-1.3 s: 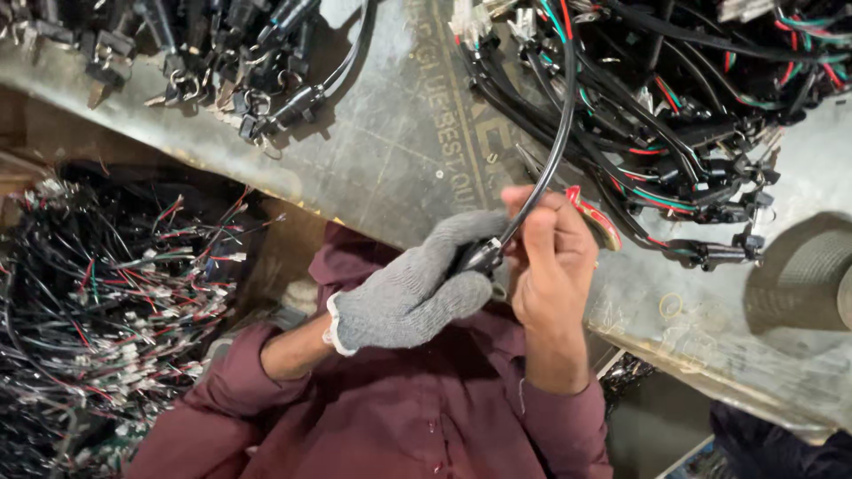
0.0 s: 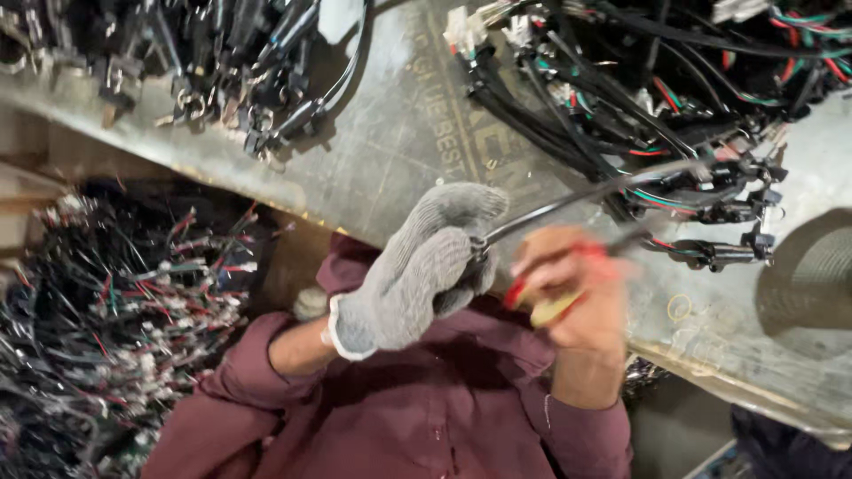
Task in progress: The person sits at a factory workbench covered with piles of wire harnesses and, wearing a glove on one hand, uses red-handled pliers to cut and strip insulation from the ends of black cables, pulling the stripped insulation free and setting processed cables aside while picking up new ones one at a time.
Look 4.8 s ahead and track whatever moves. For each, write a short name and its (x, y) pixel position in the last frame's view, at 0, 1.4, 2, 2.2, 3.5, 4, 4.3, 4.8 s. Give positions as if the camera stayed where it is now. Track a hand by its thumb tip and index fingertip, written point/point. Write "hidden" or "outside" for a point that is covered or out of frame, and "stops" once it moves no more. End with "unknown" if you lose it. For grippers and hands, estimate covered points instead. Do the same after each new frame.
red and yellow pliers: (575, 270) (521, 275) (508, 261) (523, 284) (541, 213) stops
black key switch harness: (552, 206) (574, 204) (559, 290) (589, 282) hidden hidden hidden outside
black key switch harness: hidden hidden hidden hidden hidden (774, 209) (744, 229) (650, 226)
left hand: (457, 240)/(491, 211) (460, 283)/(481, 226) (491, 341)/(520, 249) (485, 341)/(519, 258) (257, 5)/outside unknown
right hand: (524, 276)/(527, 243) (503, 276)/(530, 265) (462, 261)/(503, 255) (464, 267)/(501, 263) (643, 151)/(657, 143) (833, 181)/outside outside (692, 239)/(640, 214)

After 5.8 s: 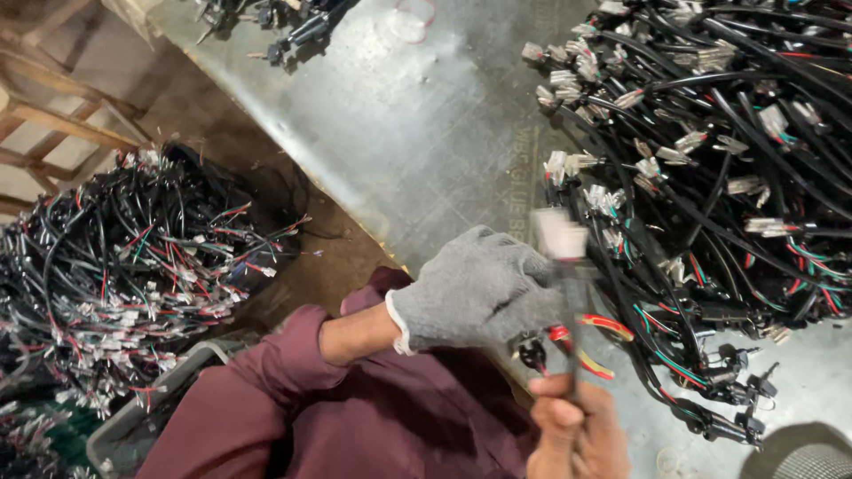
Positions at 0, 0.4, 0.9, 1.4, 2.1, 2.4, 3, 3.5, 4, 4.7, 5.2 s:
red and yellow pliers: (580, 338) (580, 338) (580, 338) (580, 338) (580, 338) (580, 338) (580, 338) (580, 338) (580, 338) (572, 334) (559, 334)
black key switch harness: (570, 339) (689, 401) (511, 261) outside (504, 278) (483, 279) (483, 258) (510, 241) (431, 315) (540, 229) (635, 302)
left hand: (539, 315)/(539, 306) (551, 383)/(593, 327) (533, 301)/(556, 292) outside (546, 330)/(555, 312) (533, 345)/(555, 295) (541, 331)/(560, 278) (539, 354)/(560, 293) (517, 390)/(526, 383) (496, 284)/(515, 270) (490, 327)/(509, 292)
right hand: (565, 408)/(555, 392) (708, 426)/(654, 409) (543, 354)/(542, 348) (720, 435)/(707, 400) (531, 365)/(552, 337) (555, 368)/(568, 322) (544, 361)/(560, 322) (539, 362)/(522, 351) (501, 390)/(492, 332) (533, 342)/(584, 319) (536, 342)/(545, 320)

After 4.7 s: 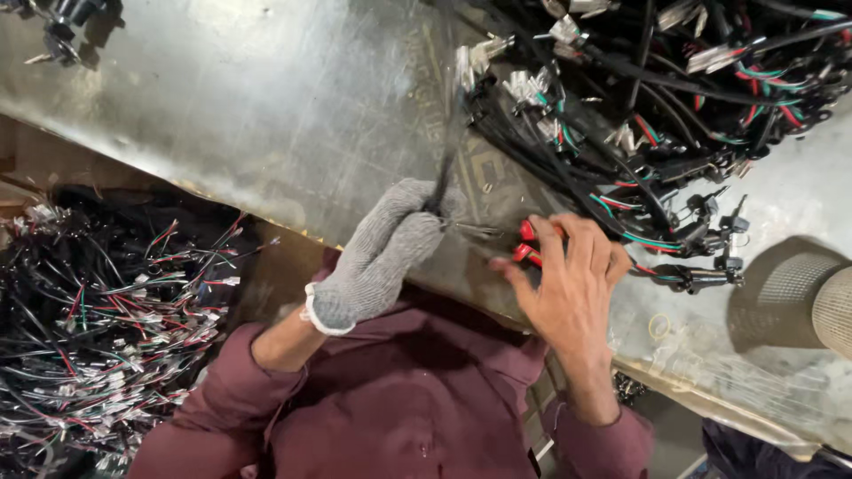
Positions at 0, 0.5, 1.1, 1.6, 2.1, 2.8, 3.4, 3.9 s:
red and yellow pliers: (528, 242) (511, 251) (498, 277) (502, 282) (492, 275) (521, 216) stops
black key switch harness: (450, 146) (568, 192) (550, 174) (576, 186) (555, 282) (212, 52) outside outside
black key switch harness: hidden hidden hidden hidden hidden hidden (731, 126) (739, 293)
left hand: (428, 225)/(444, 200) (436, 274)/(447, 225) (471, 306)/(471, 218) (453, 285)/(470, 233) (469, 342)/(493, 258) (269, 103)/(212, 17) (502, 267)/(512, 203) (566, 324)/(580, 260)
right hand: (495, 262)/(537, 220) (496, 262)/(497, 238) (481, 274)/(487, 247) (482, 282)/(507, 273) (457, 278)/(484, 271) (538, 213)/(589, 183) (746, 182)/(740, 189) (719, 309)/(658, 286)

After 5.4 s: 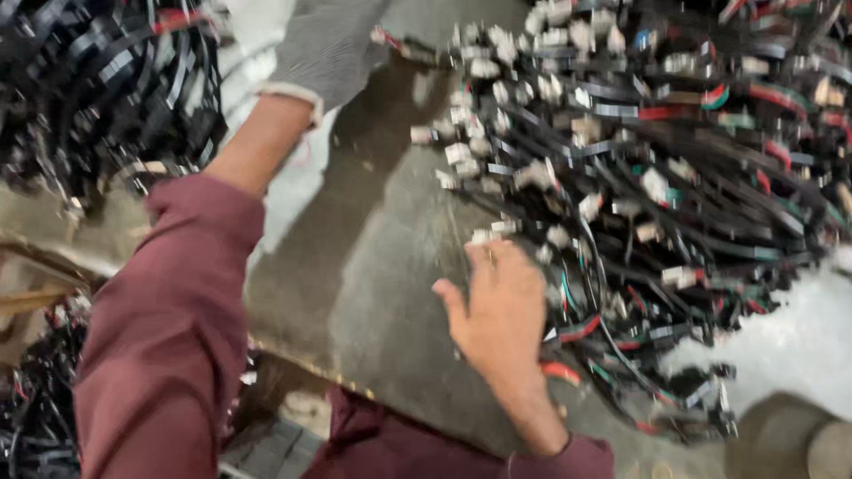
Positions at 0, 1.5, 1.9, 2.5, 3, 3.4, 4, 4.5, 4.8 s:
black key switch harness: (399, 47) outside outside hidden hidden hidden hidden hidden hidden
bunch of short black cables: hidden hidden hidden (339, 263) (467, 355) (421, 328) (462, 370) (397, 351) (403, 341)
right hand: (438, 286)/(475, 247) (417, 271)/(459, 249) (556, 261)/(562, 254) outside (524, 276)/(509, 261) (851, 195)/(839, 177) (518, 358)/(527, 332) outside unknown

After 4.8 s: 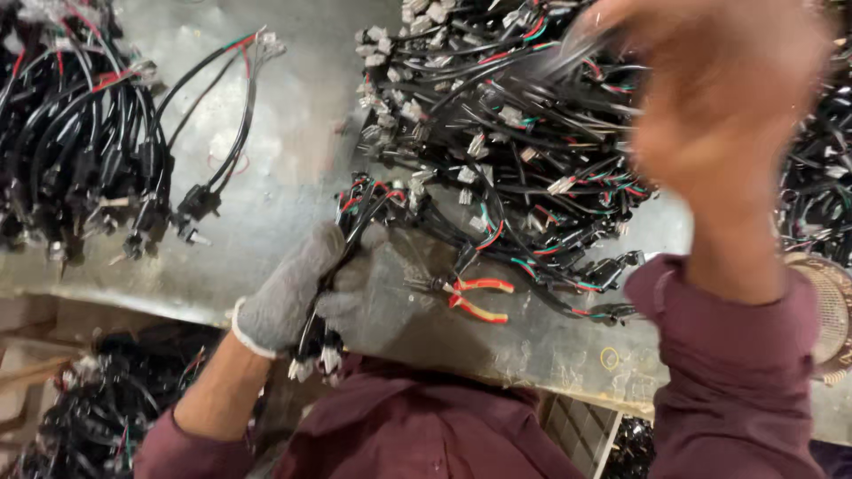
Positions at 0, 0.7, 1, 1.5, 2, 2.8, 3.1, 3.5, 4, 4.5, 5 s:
bunch of short black cables: (335, 273) (352, 381) (55, 244) hidden hidden hidden hidden hidden hidden hidden hidden
black key switch harness: hidden hidden hidden hidden (637, 192) (520, 338) (435, 286) (561, 468) (486, 315) (404, 297) (407, 286)
left hand: (331, 234)/(375, 236) (348, 434)/(367, 367) (191, 309)/(181, 245) outside (359, 263)/(355, 205) (460, 339)/(470, 332) (429, 326)/(448, 328) (531, 468)/(544, 445) (443, 360)/(464, 334) (452, 344)/(452, 315) (463, 341)/(456, 274)

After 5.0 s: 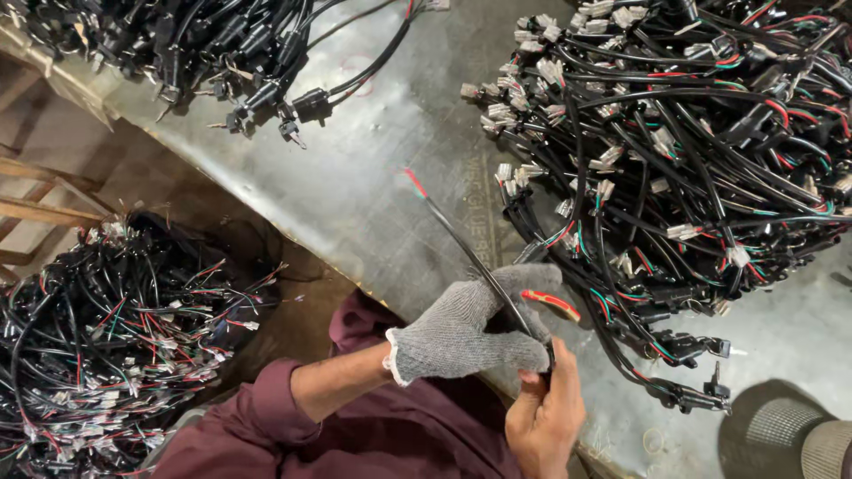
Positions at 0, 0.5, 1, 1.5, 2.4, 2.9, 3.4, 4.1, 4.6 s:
red and yellow pliers: (543, 302) (543, 302) (543, 302) (543, 302) (543, 302) (543, 302) (581, 357) (530, 361) (524, 366)
black key switch harness: (482, 273) (472, 270) (453, 299) (457, 275) (390, 348) (495, 226) (602, 279) (586, 315) (585, 291)
left hand: (531, 348)/(548, 278) (536, 342)/(547, 290) (508, 360)/(549, 325) (514, 361)/(536, 299) (473, 409)/(488, 398) (487, 314)/(505, 289) (505, 361)/(524, 326) (492, 374)/(514, 298) (489, 377)/(506, 313)
right hand: (538, 372)/(550, 337) (533, 366)/(546, 334) (521, 363)/(522, 341) (513, 375)/(522, 349) (470, 420)/(448, 386) (499, 338)/(533, 314) (538, 351)/(541, 340) (508, 341)/(529, 336) (504, 348)/(527, 342)

